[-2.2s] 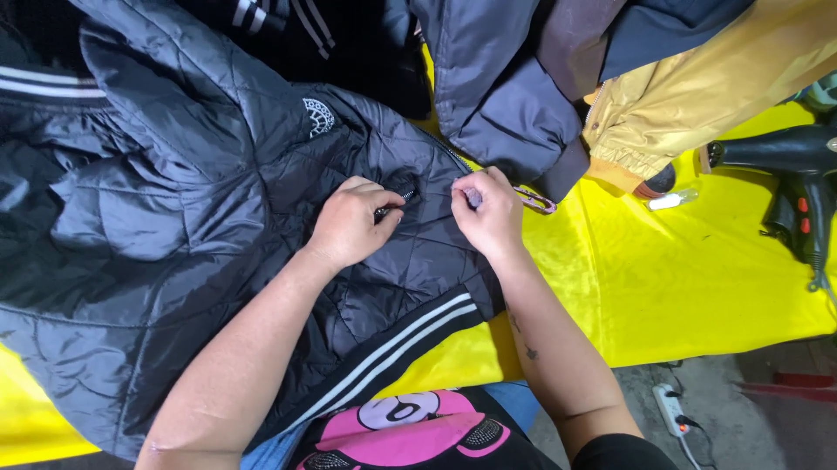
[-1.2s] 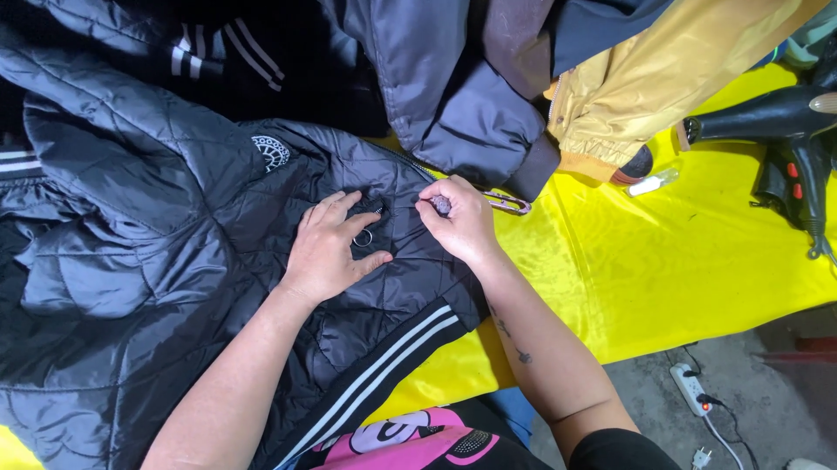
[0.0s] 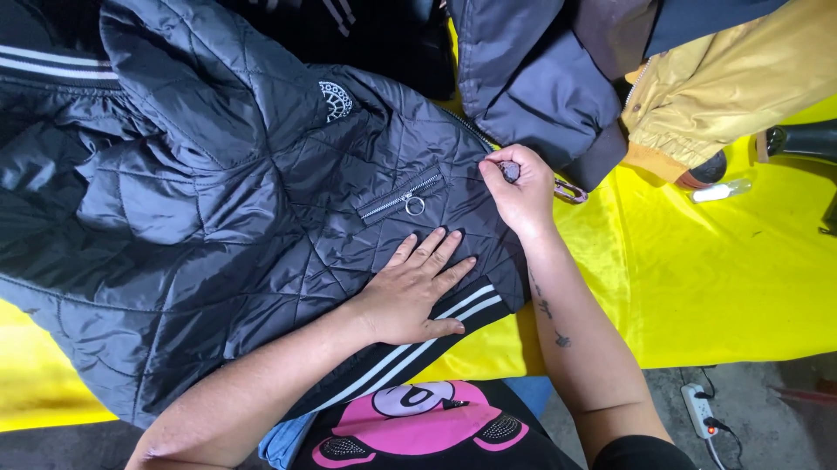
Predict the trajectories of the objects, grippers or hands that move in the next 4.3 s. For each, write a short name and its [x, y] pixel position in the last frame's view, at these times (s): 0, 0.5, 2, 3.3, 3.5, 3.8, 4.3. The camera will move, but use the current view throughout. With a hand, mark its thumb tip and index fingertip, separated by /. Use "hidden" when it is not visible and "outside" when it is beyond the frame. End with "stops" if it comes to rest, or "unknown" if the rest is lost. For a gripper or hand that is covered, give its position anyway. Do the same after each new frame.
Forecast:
small purple-gray scrubbing cloth: [510, 171] [511, 171] [506, 180] [472, 201] [476, 195] [489, 191] [496, 180]
left hand: [461, 325]/[469, 261] [447, 277]/[453, 227] [434, 227]/[433, 179] stops
right hand: [483, 168]/[486, 162] [482, 166]/[487, 160] [485, 176]/[488, 175] [450, 193]/[454, 195] [461, 187]/[463, 186] [465, 183]/[468, 184] [475, 177]/[478, 178]

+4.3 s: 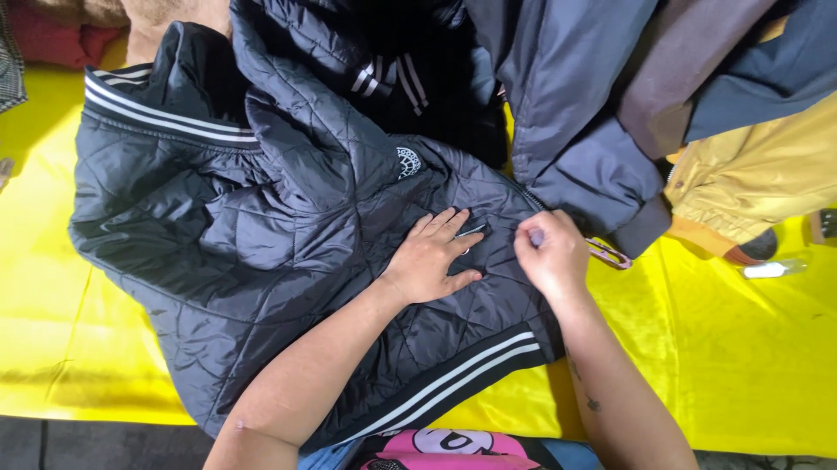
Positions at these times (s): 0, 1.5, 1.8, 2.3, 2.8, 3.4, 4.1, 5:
small purple-gray scrubbing cloth: [536, 238] [491, 264] [527, 251] [539, 238] [541, 234] [538, 237] [513, 257] [530, 238]
left hand: [479, 276]/[479, 234] [454, 240]/[458, 237] stops
right hand: [517, 234]/[520, 235] [484, 258]/[482, 252] [509, 246]/[509, 243] [519, 234]/[521, 234] [521, 232]/[523, 232] [518, 234]/[522, 233] [494, 251]/[495, 251] [511, 234]/[514, 233]

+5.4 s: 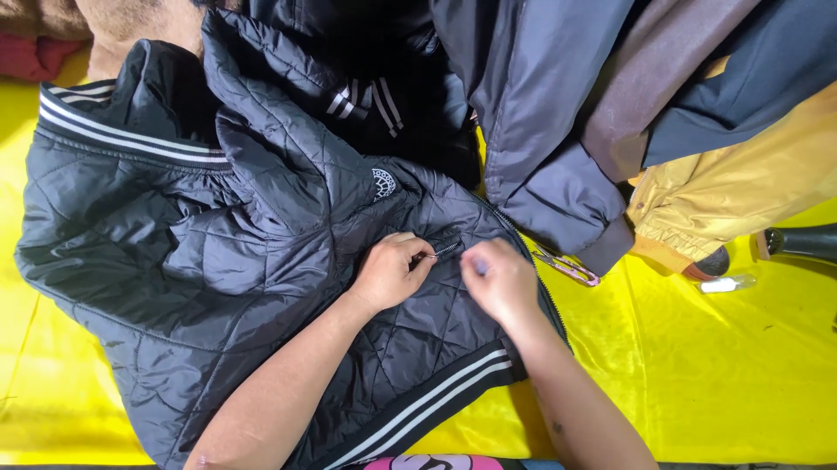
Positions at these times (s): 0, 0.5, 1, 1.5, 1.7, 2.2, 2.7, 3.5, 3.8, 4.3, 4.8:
small purple-gray scrubbing cloth: [480, 266] [469, 274] [469, 279] [477, 265] [477, 262] [466, 261] [469, 261] [490, 253] [493, 244] [471, 256] [493, 250]
left hand: [428, 259]/[432, 258] [427, 258]/[431, 257] [427, 258]/[431, 257] [428, 257]/[431, 257] [428, 259]/[429, 261] [432, 266]/[421, 269] stops
right hand: [465, 263]/[468, 262] [456, 269]/[457, 268] [459, 269]/[457, 268] [463, 257]/[462, 259] [464, 256]/[466, 258] [458, 253]/[458, 256] [460, 254]/[459, 256] [474, 247]/[474, 249] [484, 237]/[486, 242] [460, 252]/[463, 254] [477, 240]/[478, 243]

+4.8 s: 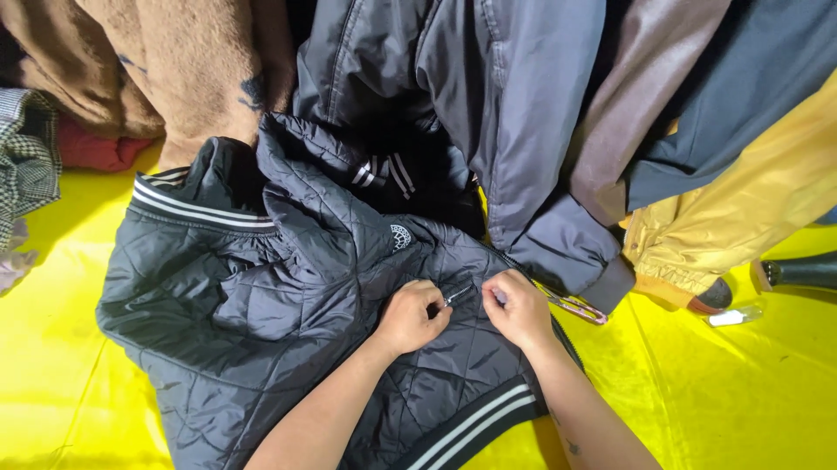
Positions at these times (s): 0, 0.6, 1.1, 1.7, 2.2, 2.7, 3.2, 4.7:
small purple-gray scrubbing cloth: [500, 296] [509, 289] [516, 291] [525, 296] [525, 296] [524, 296] [519, 298] [402, 318]
left hand: [447, 308]/[437, 313] [433, 287]/[433, 293] [385, 256]/[405, 263] [389, 262]/[407, 265] [394, 265]/[408, 265] [396, 266]/[410, 266] [401, 268]/[413, 267] [406, 362]/[390, 279]
right hand: [485, 288]/[486, 290] [494, 286]/[498, 287] [496, 289]/[501, 286] [501, 293]/[503, 289] [501, 296]/[503, 289] [501, 299]/[504, 291] [495, 301]/[497, 293] [395, 323]/[396, 316]

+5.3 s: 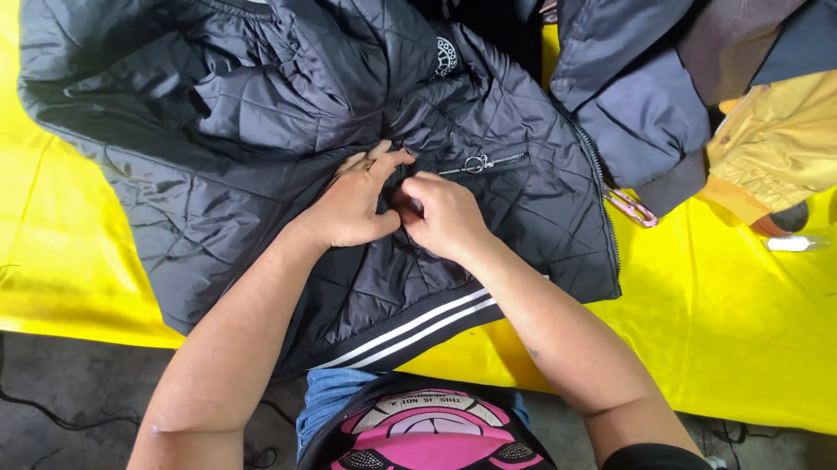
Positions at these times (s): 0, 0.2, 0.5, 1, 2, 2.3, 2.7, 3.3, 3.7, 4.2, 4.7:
small purple-gray scrubbing cloth: [413, 208] [420, 237] [413, 213] [427, 207] [446, 246] [460, 241] stops
small clear spray bottle with white nozzle: [798, 243] [798, 243] [798, 243] [798, 243] [798, 243] [798, 243] [798, 243] [794, 233] [732, 222] [605, 200] [516, 208]
left hand: [395, 217]/[410, 154] [388, 202]/[407, 155] [386, 197]/[409, 158] [399, 197]/[412, 171] [407, 207]/[412, 177] [406, 208]/[414, 178] [408, 208]/[417, 177] [400, 211]/[406, 180] [398, 211]/[401, 178] [442, 191]/[443, 168] [468, 175]/[475, 177]
right hand: [400, 215]/[405, 210] [410, 249]/[414, 249] [400, 223]/[403, 218] [413, 221]/[407, 213] [436, 262]/[437, 257] [455, 256]/[445, 239] [736, 193]/[741, 189] [760, 228]/[793, 224] [830, 211]/outside [695, 150]/[568, 212] [519, 185]/[487, 178]

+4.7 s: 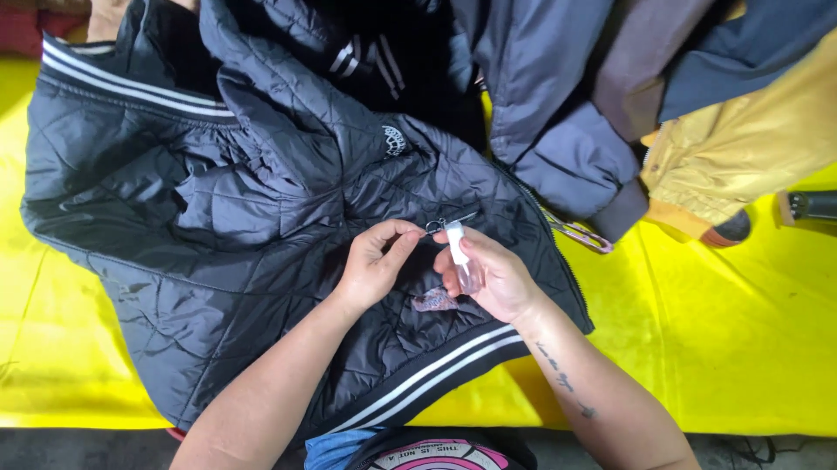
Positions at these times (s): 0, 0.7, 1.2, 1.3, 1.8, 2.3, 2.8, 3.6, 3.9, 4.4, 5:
small clear spray bottle with white nozzle: [462, 258] [436, 261] [439, 265] [440, 261] [465, 260] [465, 261] [479, 240] [587, 221] [602, 250] [627, 274] [609, 291]
small clear bottle cap: [454, 228] [434, 246] [368, 207] [378, 213] [385, 219] [385, 219] [385, 219] [383, 218] [375, 211] stops
left hand: [416, 234]/[424, 234] [429, 254]/[434, 238] [364, 198]/[368, 195] [371, 200]/[377, 199] [381, 206]/[387, 207] [382, 206]/[388, 206] [382, 205]/[388, 207] [382, 205]/[385, 205] [373, 198]/[377, 198] [366, 194]/[371, 195] [366, 194]/[372, 196]
right hand: [462, 239]/[436, 234] [444, 243]/[427, 265] [447, 249]/[425, 253] [448, 245]/[426, 248] [474, 233]/[457, 254] [487, 223]/[440, 241] [490, 227]/[468, 223] [580, 224]/[595, 192] [595, 246]/[605, 219] [616, 262]/[632, 243] [593, 279]/[611, 257]

